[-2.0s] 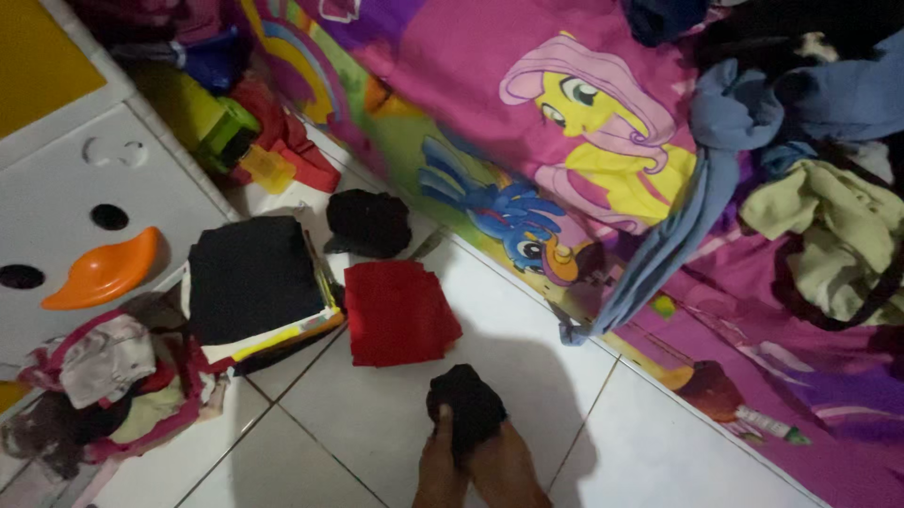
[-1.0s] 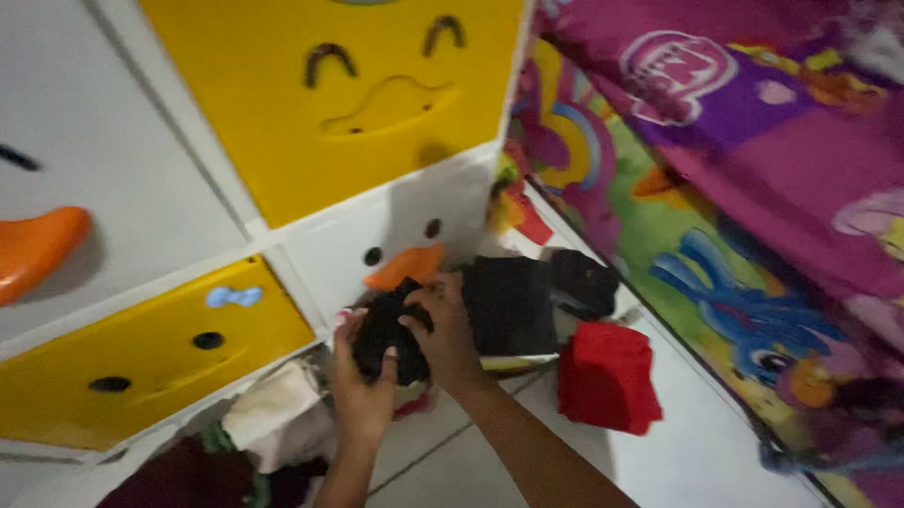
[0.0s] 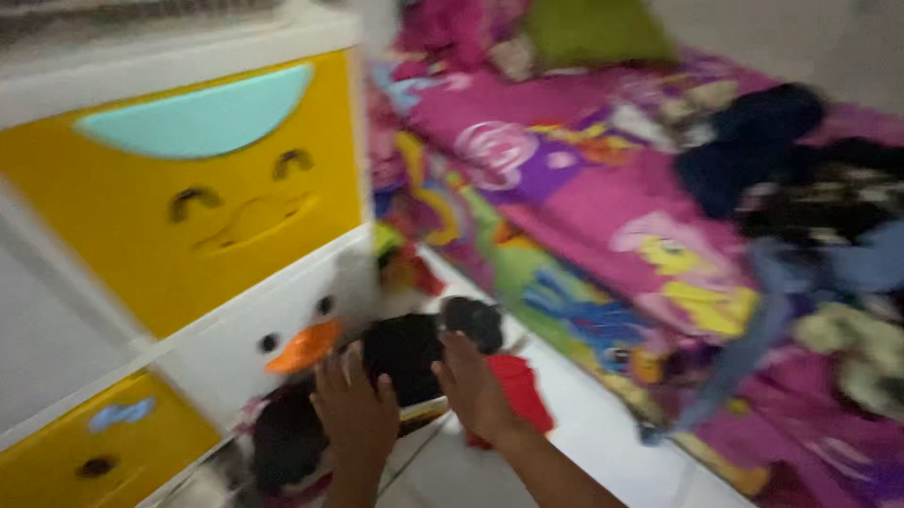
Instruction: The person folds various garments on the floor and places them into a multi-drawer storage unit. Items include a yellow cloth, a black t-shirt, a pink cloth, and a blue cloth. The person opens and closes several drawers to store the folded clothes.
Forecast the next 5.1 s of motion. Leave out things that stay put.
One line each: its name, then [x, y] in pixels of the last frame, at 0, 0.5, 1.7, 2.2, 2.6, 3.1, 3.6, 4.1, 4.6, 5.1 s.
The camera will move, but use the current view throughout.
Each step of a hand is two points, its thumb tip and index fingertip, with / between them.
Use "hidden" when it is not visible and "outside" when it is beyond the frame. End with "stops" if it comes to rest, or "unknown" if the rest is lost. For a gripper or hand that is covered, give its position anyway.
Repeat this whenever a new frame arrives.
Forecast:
pale green underwear: [855, 353] [855, 353] outside outside outside outside outside outside outside [596, 494]
left hand: [386, 380]/[352, 347] [809, 363]/[802, 313] outside/[596, 503] outside outside outside/[566, 488] [561, 490]/[532, 504] outside [499, 485]/[497, 490] [500, 466]/[494, 453]
right hand: [437, 364]/[443, 336] [899, 358]/outside outside outside outside outside [709, 486]/[696, 464] outside [657, 503]/[651, 502] [705, 503]/[694, 450]

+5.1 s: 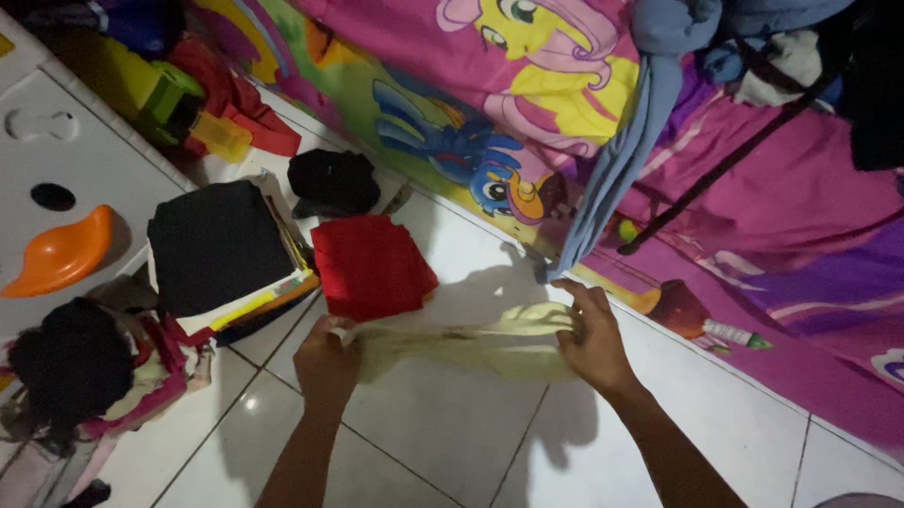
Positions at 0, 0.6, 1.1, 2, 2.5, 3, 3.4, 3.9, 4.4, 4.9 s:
pale green underwear: [459, 349] [517, 308] [578, 367] [465, 417] [444, 398] [414, 383] [274, 396] [64, 350] [69, 352] hidden
left hand: [359, 343]/[352, 331] [341, 354]/[348, 343] [525, 439]/[541, 390] [383, 433]/[387, 398] [417, 443]/[411, 415] [411, 383]/[402, 378] [250, 380]/[262, 372] [105, 367]/[57, 334] [160, 394]/[106, 336] [402, 249]/[375, 169]
right hand: [567, 336]/[557, 285] [596, 342]/[575, 316] [634, 339]/[612, 318] [556, 399]/[556, 386] [476, 424]/[481, 374] [441, 368]/[411, 362] [309, 374]/[324, 328] [79, 361]/[75, 334] [143, 359]/[114, 334] [499, 197]/[493, 159]

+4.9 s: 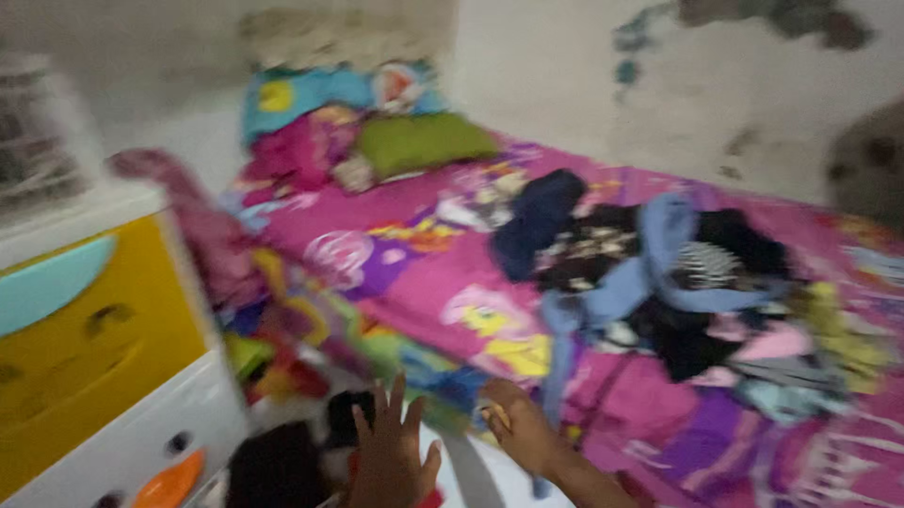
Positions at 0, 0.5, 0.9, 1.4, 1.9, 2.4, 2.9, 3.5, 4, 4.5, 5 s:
yellow underwear: [839, 333] [839, 333] [839, 333] [785, 345] [709, 399] outside outside outside outside outside outside
left hand: [433, 451]/[417, 401] [709, 427]/[707, 379] [749, 432]/[732, 403] [741, 383]/[735, 340] [633, 385]/[622, 369] [487, 443]/[486, 464] outside/[512, 475] outside outside outside outside
right hand: [488, 414]/[482, 392] [751, 409]/[763, 366] [776, 400]/[793, 372] [770, 373]/[772, 360] [723, 351]/[735, 358] [617, 466]/[602, 465] outside/[537, 495] outside outside outside outside

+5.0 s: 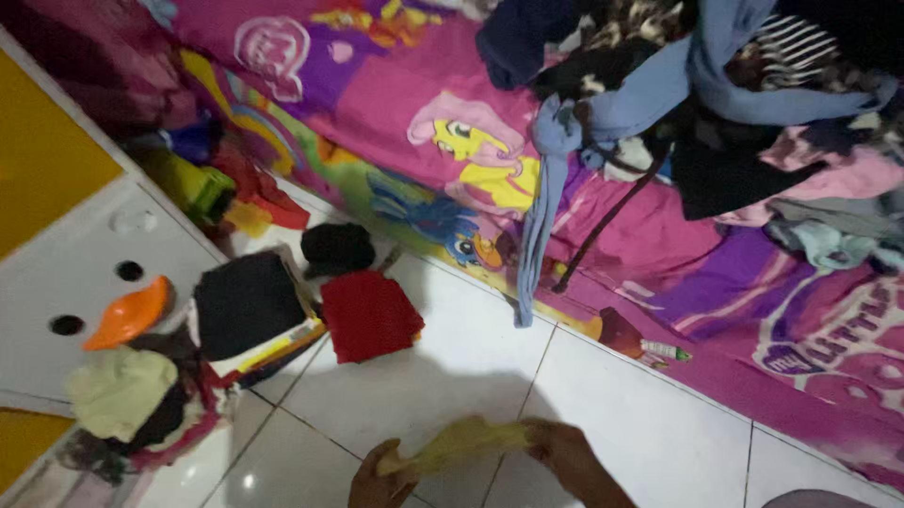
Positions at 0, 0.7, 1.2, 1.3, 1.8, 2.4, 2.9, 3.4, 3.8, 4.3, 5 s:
yellow underwear: [459, 443] [456, 452] [408, 435] [379, 442] [126, 403] [161, 397] [141, 386] stops
black printed t-shirt: [727, 169] [727, 169] [727, 169] [727, 169] [727, 169] [727, 169] [727, 169] [727, 169] [715, 156] [751, 166] [718, 216]
left hand: [402, 450]/[399, 427] [446, 437]/[440, 430] [406, 430]/[411, 430] [372, 434]/[375, 434] [111, 414]/[62, 415] [149, 414]/[65, 410] [400, 257]/[346, 196] [676, 192]/[668, 149] [702, 155]/[681, 176] [705, 140]/[709, 161] [650, 50]/[677, 57]
right hand: [529, 439]/[518, 428] [468, 428]/[462, 417] [431, 419]/[415, 419] [391, 421]/[382, 410] [107, 419]/[103, 395] [183, 410]/[145, 378] [435, 219]/[427, 184] [708, 173]/[732, 163] [716, 202]/[726, 187] [774, 212]/[780, 166] [683, 245]/[744, 199]

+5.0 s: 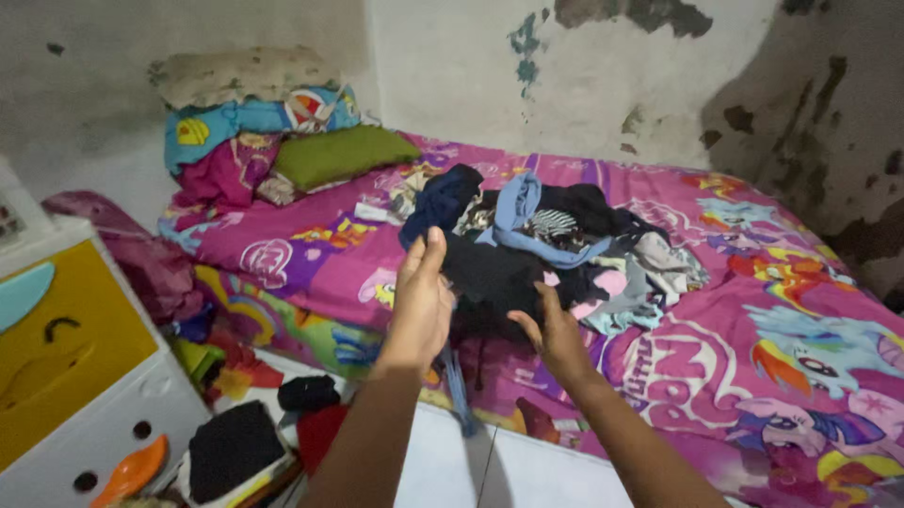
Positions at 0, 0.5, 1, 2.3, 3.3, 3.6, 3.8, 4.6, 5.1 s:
black printed t-shirt: [492, 285] [480, 309] [450, 452] outside [417, 501] outside outside outside outside
left hand: [435, 230]/[451, 232] [358, 242]/[376, 223] [333, 371]/[344, 367] outside outside outside outside outside outside
right hand: [518, 317]/[539, 290] [571, 332]/[567, 310] [511, 372]/[508, 369] outside outside outside outside outside outside

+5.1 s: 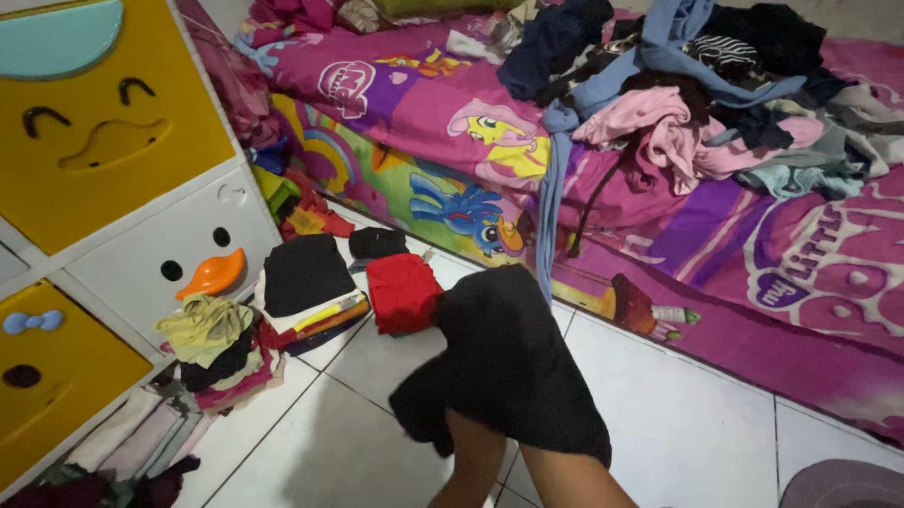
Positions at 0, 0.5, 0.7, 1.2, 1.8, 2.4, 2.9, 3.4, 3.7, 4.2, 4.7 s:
black printed t-shirt: [501, 367] [486, 383] [465, 385] [485, 389] [498, 399] [451, 405] [458, 383] [461, 356] [482, 396] [480, 406] [481, 349]
left hand: [529, 418]/[530, 402] [488, 342]/[499, 336] [417, 352]/[431, 344] [425, 343]/[441, 336] [445, 354]/[464, 348] [410, 346]/[433, 342] [342, 321]/[360, 322] [258, 290]/[249, 303] [389, 352]/[370, 313] [435, 456]/[435, 445] [384, 320]/[376, 313]
right hand: [500, 358]/[479, 360] [512, 349]/[489, 351] [542, 338]/[516, 337] [554, 351]/[524, 350] [590, 321]/[557, 321] [543, 353]/[505, 363] [599, 342]/[590, 348] [690, 304]/[684, 288] [560, 364]/[565, 327] [570, 412]/[573, 393] [602, 321]/[590, 310]

